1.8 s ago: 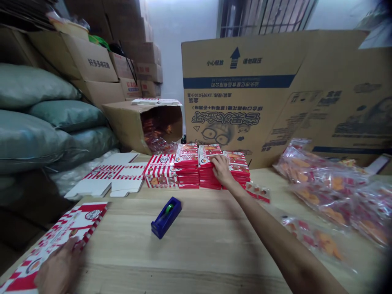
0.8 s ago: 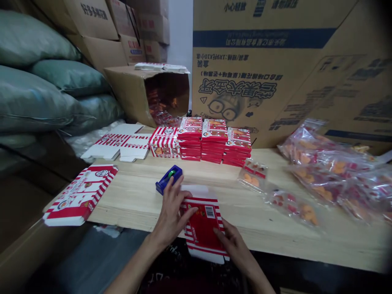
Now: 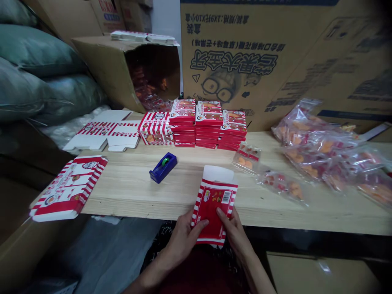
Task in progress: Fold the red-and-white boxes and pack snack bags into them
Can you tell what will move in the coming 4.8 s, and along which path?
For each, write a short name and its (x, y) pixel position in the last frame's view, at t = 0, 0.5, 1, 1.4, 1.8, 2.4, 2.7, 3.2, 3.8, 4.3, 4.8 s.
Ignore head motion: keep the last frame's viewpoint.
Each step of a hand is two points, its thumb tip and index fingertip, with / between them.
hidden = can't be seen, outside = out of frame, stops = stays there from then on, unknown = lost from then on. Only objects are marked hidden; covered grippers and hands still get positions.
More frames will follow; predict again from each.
red-and-white striped snack box: (214, 208) (207, 221) (203, 237) (206, 238) (208, 237) (209, 242) (212, 245) (212, 245) (212, 250) (216, 200) (208, 206)
left hand: (208, 219)/(209, 209) (204, 222)/(205, 212) (191, 198)/(194, 200) (191, 200)/(193, 207) (195, 195)/(193, 187) (197, 203)/(202, 201) (206, 208)/(210, 202) (207, 205)/(210, 203) (203, 222)/(212, 213) (160, 167)/(156, 173) (154, 175)/(152, 181)
right hand: (219, 209)/(218, 199) (218, 218)/(214, 211) (211, 228)/(206, 220) (221, 207)/(218, 199) (222, 198)/(223, 200) (223, 208)/(216, 202) (221, 211)/(215, 207) (219, 206)/(211, 205) (223, 220)/(217, 216) (239, 185)/(235, 179) (230, 191)/(227, 185)

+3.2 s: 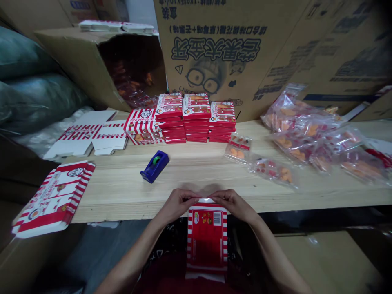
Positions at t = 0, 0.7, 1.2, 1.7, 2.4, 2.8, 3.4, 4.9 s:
red-and-white striped snack box: (207, 238) (208, 243) (207, 195) (201, 201) (204, 183) (204, 194) (187, 189) (190, 191)
clear snack bag with orange and red sweets: (238, 148) (238, 148) (238, 148) (238, 148) (238, 148) (238, 148) (239, 148) (117, 225)
left hand: (200, 200)/(204, 198) (197, 217)/(206, 207) (150, 167)/(147, 174) (144, 176)/(143, 183) (202, 179)/(183, 162) (197, 183)/(193, 172) (185, 170)/(185, 167) (119, 228)/(115, 223)
right hand: (211, 199)/(205, 199) (217, 213)/(211, 209) (228, 177)/(225, 171) (221, 184)/(218, 178) (213, 195)/(207, 187) (224, 191)/(222, 180) (229, 164)/(230, 154) (193, 208)/(175, 183)

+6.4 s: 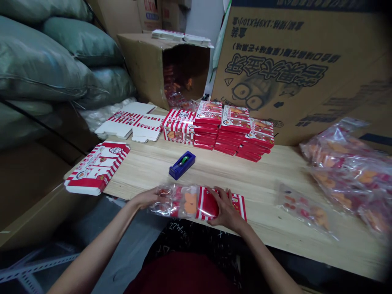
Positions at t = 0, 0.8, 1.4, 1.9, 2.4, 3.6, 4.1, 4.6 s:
red-and-white striped snack box: (220, 205) (222, 206) (220, 208) (214, 203) (223, 197) (237, 201) (235, 198) (217, 255)
clear snack bag with orange and red sweets: (175, 201) (179, 199) (188, 199) (195, 194) (225, 185) (236, 197) (235, 195) hidden
left hand: (170, 202)/(174, 194) (169, 193)/(173, 187) (184, 194)/(183, 192) (190, 189)/(192, 183) (222, 203)/(237, 189) (220, 184)/(225, 177) (221, 182)/(225, 186) (213, 219)/(216, 212)
right hand: (211, 221)/(208, 188) (214, 223)/(208, 188) (209, 222)/(207, 191) (203, 217)/(211, 185) (212, 206)/(250, 186) (249, 197)/(250, 199) (263, 196)/(250, 189) (237, 226)/(235, 222)

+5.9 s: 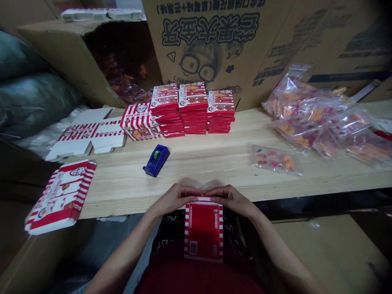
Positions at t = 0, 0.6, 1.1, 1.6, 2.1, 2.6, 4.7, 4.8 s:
red-and-white striped snack box: (204, 229) (202, 231) (201, 236) (213, 196) (202, 183) (200, 184) (221, 97) (221, 97)
red-and-white striped snack box: (62, 194) (62, 194) (62, 194) (62, 194) (62, 194) (62, 194) (127, 164) (177, 183)
left hand: (199, 200)/(205, 194) (195, 199)/(200, 199) (190, 210)/(198, 203) (153, 166)/(149, 162) (147, 161)/(146, 168) (151, 173)/(153, 174) (134, 179)/(136, 174) (156, 183)/(154, 174)
right hand: (210, 200)/(205, 196) (211, 200)/(202, 195) (210, 212)/(203, 204) (224, 185)/(220, 179) (212, 180)/(206, 172) (209, 179)/(204, 175) (200, 164)/(196, 154) (195, 182)/(188, 173)

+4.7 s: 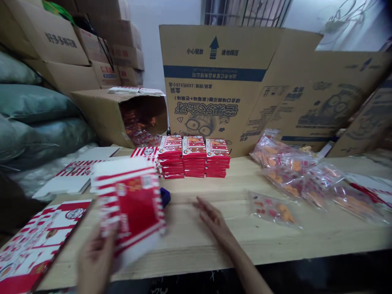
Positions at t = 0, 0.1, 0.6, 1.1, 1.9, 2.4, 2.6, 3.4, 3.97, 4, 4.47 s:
red-and-white striped snack box: (130, 208) (178, 234) (202, 259) (207, 259) (214, 267) (204, 272) (202, 278) outside stops
left hand: (137, 227)/(136, 220) (158, 232)/(155, 221) (194, 252)/(193, 245) (199, 245)/(195, 233) (215, 280)/(214, 250) (197, 263)/(199, 251) (188, 249)/(187, 231) (182, 244)/(185, 248) (185, 243)/(185, 246) (185, 241)/(184, 239) (189, 239)/(193, 232)
right hand: (202, 211)/(198, 200) (197, 233)/(190, 222) (213, 280)/(203, 257) (210, 267)/(210, 256) (217, 257)/(213, 253) (223, 264)/(214, 256) (218, 266)/(209, 259) (216, 246)/(212, 234) (214, 242)/(216, 247) (215, 241)/(216, 244) (214, 238)/(209, 232)

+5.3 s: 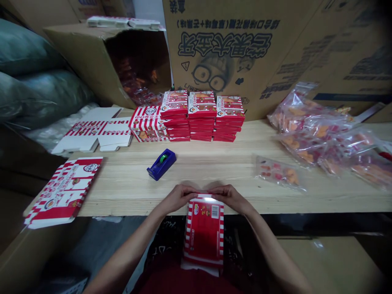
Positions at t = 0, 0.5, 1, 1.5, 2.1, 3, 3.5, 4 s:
red-and-white striped snack box: (205, 231) (205, 235) (205, 237) (206, 237) (207, 239) (216, 217) (207, 208) (210, 181)
left hand: (199, 196)/(203, 195) (201, 195)/(197, 204) (198, 204)/(206, 203) (194, 207)/(206, 198) (196, 215)/(203, 197) (153, 165)/(151, 165) (155, 164)/(154, 169) (148, 173)/(148, 178)
right hand: (212, 197)/(206, 193) (211, 198)/(210, 198) (218, 204)/(210, 201) (218, 204)/(212, 202) (223, 210)/(217, 205) (231, 197)/(227, 191) (228, 195)/(226, 188) (223, 186)/(220, 178)

